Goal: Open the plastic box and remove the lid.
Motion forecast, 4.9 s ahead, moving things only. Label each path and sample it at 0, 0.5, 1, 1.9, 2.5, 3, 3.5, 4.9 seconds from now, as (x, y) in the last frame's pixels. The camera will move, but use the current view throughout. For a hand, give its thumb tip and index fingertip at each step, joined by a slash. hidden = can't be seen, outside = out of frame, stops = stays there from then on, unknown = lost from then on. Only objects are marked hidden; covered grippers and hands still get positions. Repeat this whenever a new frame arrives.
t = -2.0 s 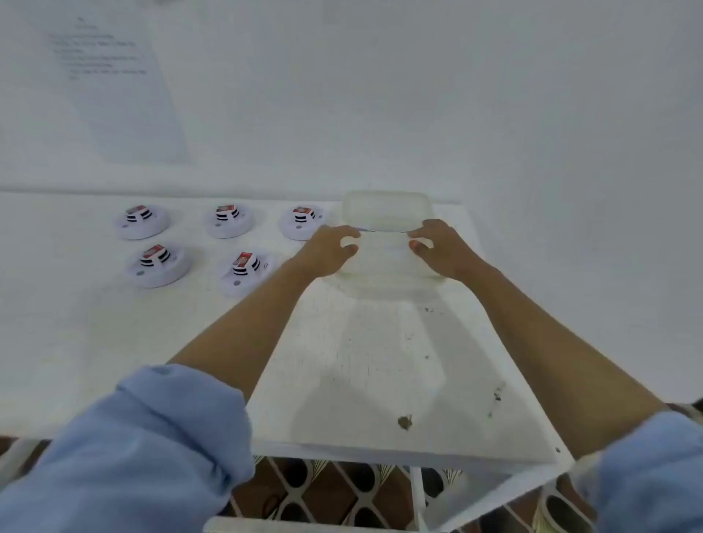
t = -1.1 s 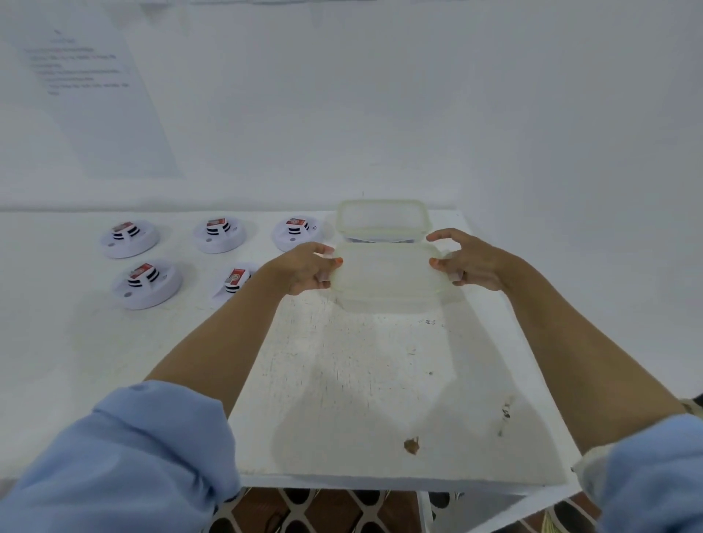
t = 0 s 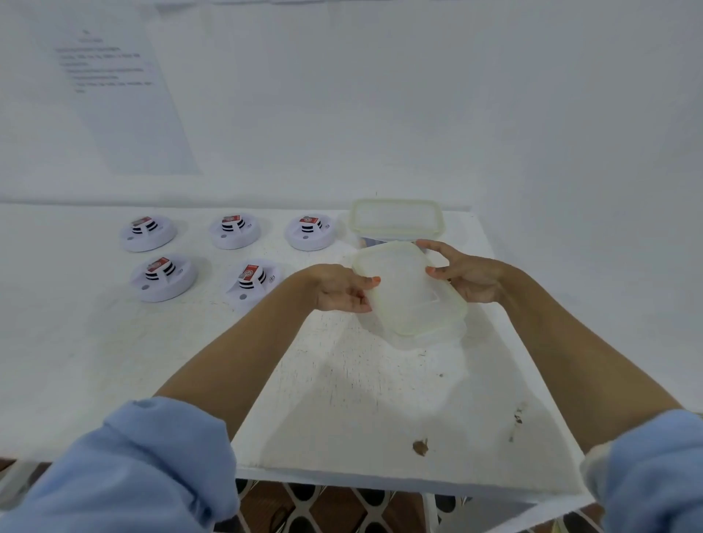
clear lid with green rim: (409, 286) (408, 286) (405, 284) (400, 260) (408, 285) (401, 355) stops
clear plastic box: (409, 308) (409, 309) (405, 306) (397, 279) stops
left hand: (379, 285)/(384, 285) (382, 283)/(384, 282) (379, 264)/(355, 243) (349, 263)/(348, 249) (327, 295)/(324, 280) (312, 356)/(333, 358) (330, 242)/(333, 232) (365, 210)/(347, 205)
right hand: (422, 273)/(412, 247) (423, 269)/(418, 242) (429, 269)/(441, 237) (455, 256)/(459, 242) (487, 303)/(484, 287) (495, 376)/(466, 367) (455, 240)/(454, 227) (425, 201)/(425, 205)

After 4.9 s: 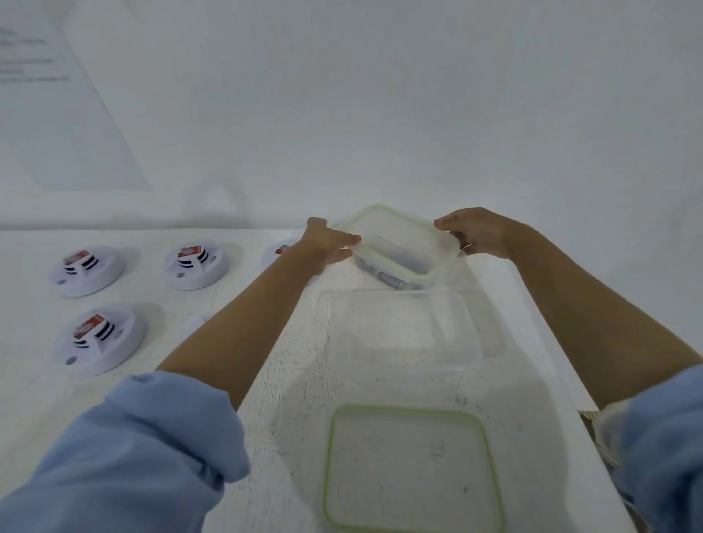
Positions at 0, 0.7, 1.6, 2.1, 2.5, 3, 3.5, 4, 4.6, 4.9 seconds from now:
clear lid with green rim: (398, 240) (403, 244) (400, 243) (395, 247) (393, 239) (404, 240) (436, 414) (413, 492) (411, 478) (409, 449)
clear plastic box of batteries: (398, 260) (404, 264) (400, 262) (395, 271) (388, 271) stops
left hand: (357, 239)/(334, 228) (373, 245)/(375, 244) (372, 250)/(336, 204) (357, 258)/(337, 242) (327, 244)/(325, 225) (322, 239)/(321, 204) (314, 399)/(332, 417) (283, 474)/(325, 490) (340, 502)/(345, 430) (342, 478)/(342, 406)
right hand: (432, 226)/(432, 228) (424, 231)/(416, 234) (430, 246)/(432, 220) (429, 226)/(440, 215) (455, 239)/(452, 211) (490, 249)/(480, 207) (538, 425)/(553, 410) (515, 498)/(497, 521) (482, 504)/(466, 438) (477, 469)/(460, 404)

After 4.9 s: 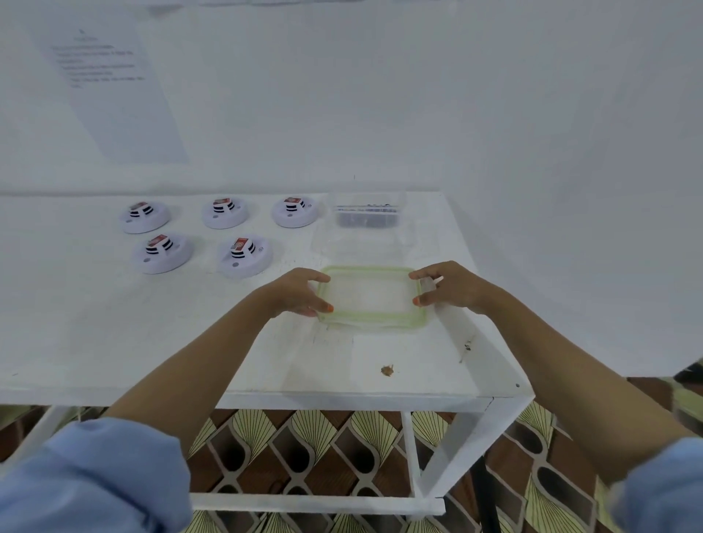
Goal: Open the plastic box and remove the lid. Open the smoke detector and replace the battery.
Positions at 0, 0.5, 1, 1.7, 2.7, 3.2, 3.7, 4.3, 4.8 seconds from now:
white smoke detector: (245, 256) (245, 256) (245, 256) (244, 254) (363, 177) (361, 191) (354, 183) (348, 190) (330, 196)
white mounting plate: hidden hidden hidden hidden (370, 172) (361, 188) (356, 181) (355, 186) (357, 205)
left hand: (330, 312)/(331, 282) (337, 303)/(336, 276) (289, 248)/(278, 221) (233, 280)/(245, 241) (372, 213)/(365, 166) (370, 225)/(354, 169) (362, 215)/(351, 164) (357, 217)/(350, 172) (339, 229)/(325, 179)
right hand: (413, 303)/(407, 276) (414, 290)/(408, 267) (346, 244)/(351, 209) (254, 282)/(251, 252) (370, 174)/(360, 182) (362, 195)/(371, 186) (357, 203)/(355, 164) (361, 208)/(357, 175) (367, 229)/(358, 194)

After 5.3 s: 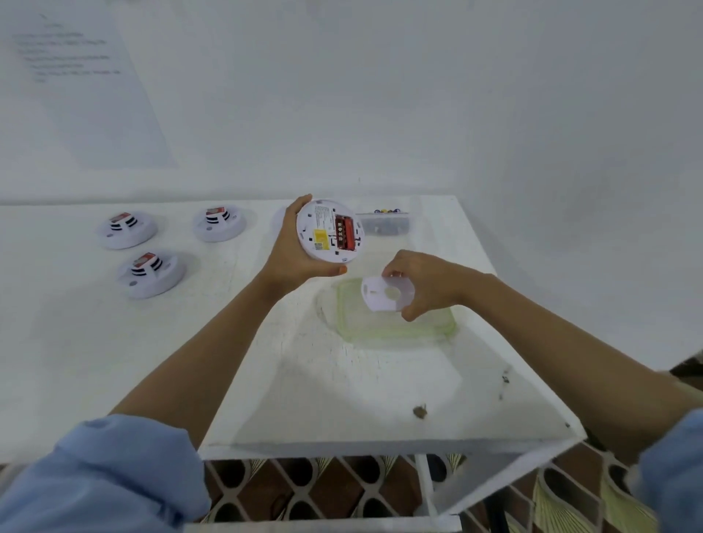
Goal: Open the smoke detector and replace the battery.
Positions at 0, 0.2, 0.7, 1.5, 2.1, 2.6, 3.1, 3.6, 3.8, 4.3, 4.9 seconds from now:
white smoke detector: (331, 231) (331, 237) (335, 209) (329, 198) (314, 197) (323, 195) (329, 196) (326, 191) (328, 190) (322, 187) (322, 182)
red and black battery: (341, 232) (342, 238) (348, 209) (340, 199) (352, 235) (348, 249) stops
red and black battery: (349, 233) (351, 239) (356, 207) (348, 199) (329, 196) (339, 195) (346, 196) (344, 185) (348, 170) (356, 251) (356, 251)
left hand: (346, 272)/(314, 204) (349, 278)/(322, 211) (345, 253)/(322, 178) (329, 235)/(322, 177) (318, 231)/(308, 176) (326, 233)/(315, 175) (337, 232)/(323, 174) (335, 226)/(318, 170) (337, 225)/(319, 169) (332, 221)/(314, 167) (328, 211)/(315, 164)
right hand: (402, 315)/(385, 280) (402, 317)/(385, 278) (346, 227)/(338, 189) (342, 210)/(334, 182) (350, 254)/(350, 230) (332, 191)/(338, 185) (335, 194)/(346, 184) (336, 189)/(344, 176) (341, 176)/(344, 164) (356, 234)/(363, 239) (348, 219)/(347, 218)

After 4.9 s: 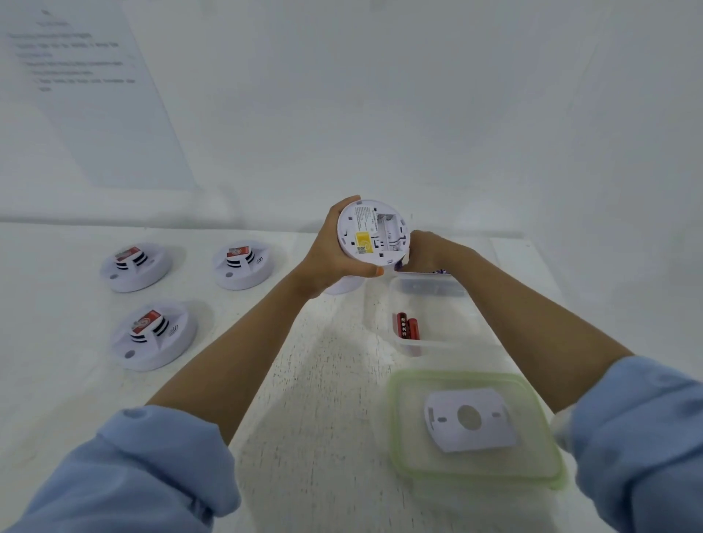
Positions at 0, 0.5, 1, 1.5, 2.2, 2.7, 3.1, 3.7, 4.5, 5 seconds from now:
white smoke detector: (373, 233) (376, 233) (389, 241) (392, 234) (370, 236) (374, 235) (390, 239) (392, 276) (382, 340) (393, 279)
white mounting plate: (469, 419) (469, 419) (469, 419) (469, 419) (469, 419) (469, 419) (469, 419) (469, 419) (470, 409) (407, 275)
blue and yellow battery: hidden (426, 206) (405, 241) (405, 233) (379, 235) (384, 235) (401, 238) (405, 277) (397, 341) hidden
blue and yellow battery: hidden hidden hidden hidden hidden (426, 214) (412, 238) (417, 278) (410, 344) hidden
left hand: (380, 274)/(365, 207) (384, 276)/(369, 206) (396, 296)/(384, 215) (399, 288)/(388, 206) (376, 276)/(362, 212) (380, 280)/(367, 209) (396, 288)/(383, 210) (398, 340)/(386, 242) (386, 409)/(378, 298) (407, 340)/(393, 249)
right hand: (398, 270)/(396, 266) (425, 210)/(434, 190) (407, 256)/(402, 244) (399, 250)/(404, 219) (395, 272)/(395, 267) (421, 214)/(434, 199) (404, 232)/(407, 214) (424, 293)/(419, 246) (478, 447)/(458, 382) (401, 308)/(392, 245)

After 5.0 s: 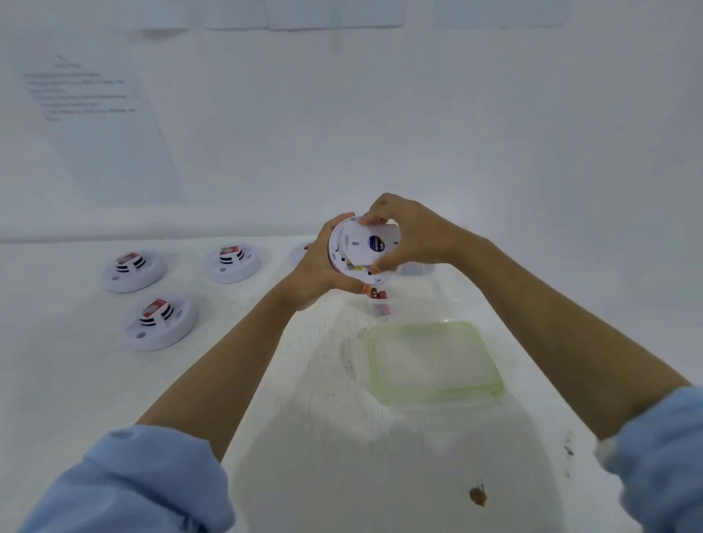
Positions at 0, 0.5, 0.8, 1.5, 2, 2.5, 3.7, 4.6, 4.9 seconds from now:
white smoke detector: (362, 249) (379, 231) (380, 228) (379, 231) (375, 231) (368, 221) (266, 314) stops
white mounting plate: (372, 243) (382, 228) (383, 225) (381, 228) (377, 230) (373, 219) hidden hidden hidden
left hand: (376, 290)/(361, 230) (386, 272)/(376, 209) (387, 266)/(378, 207) (385, 267)/(375, 210) (383, 266)/(371, 210) (383, 258)/(363, 194) (260, 330)/(255, 287) (261, 322)/(252, 284) (261, 323)/(252, 284)
right hand: (370, 266)/(359, 223) (378, 250)/(366, 210) (377, 247)/(364, 209) (384, 249)/(371, 215) (376, 247)/(369, 216) (375, 218)/(374, 191) (263, 333)/(289, 287) stops

